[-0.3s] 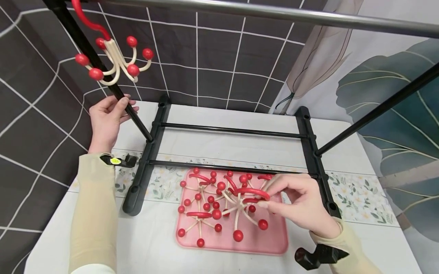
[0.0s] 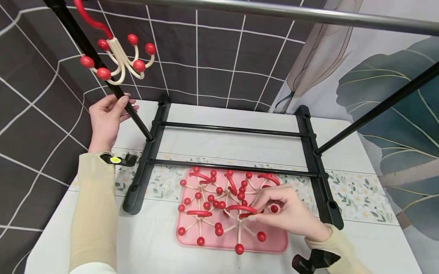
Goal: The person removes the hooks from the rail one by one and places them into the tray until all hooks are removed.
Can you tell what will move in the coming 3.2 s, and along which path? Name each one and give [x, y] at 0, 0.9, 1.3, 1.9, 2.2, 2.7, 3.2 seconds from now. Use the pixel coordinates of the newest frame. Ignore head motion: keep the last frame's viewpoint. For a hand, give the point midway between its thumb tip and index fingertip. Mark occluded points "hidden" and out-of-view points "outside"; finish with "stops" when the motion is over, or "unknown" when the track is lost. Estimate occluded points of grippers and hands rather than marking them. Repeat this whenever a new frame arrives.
right hand: [256, 217] [253, 218] [259, 213] [249, 217] [244, 212] [238, 189] unknown

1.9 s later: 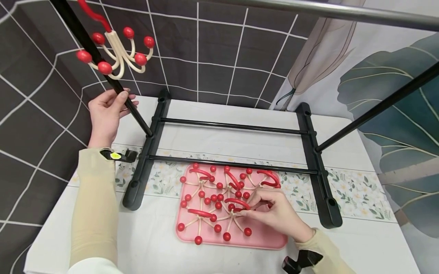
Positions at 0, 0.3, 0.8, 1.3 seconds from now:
right hand: [249, 214] [245, 209] [239, 187] unknown

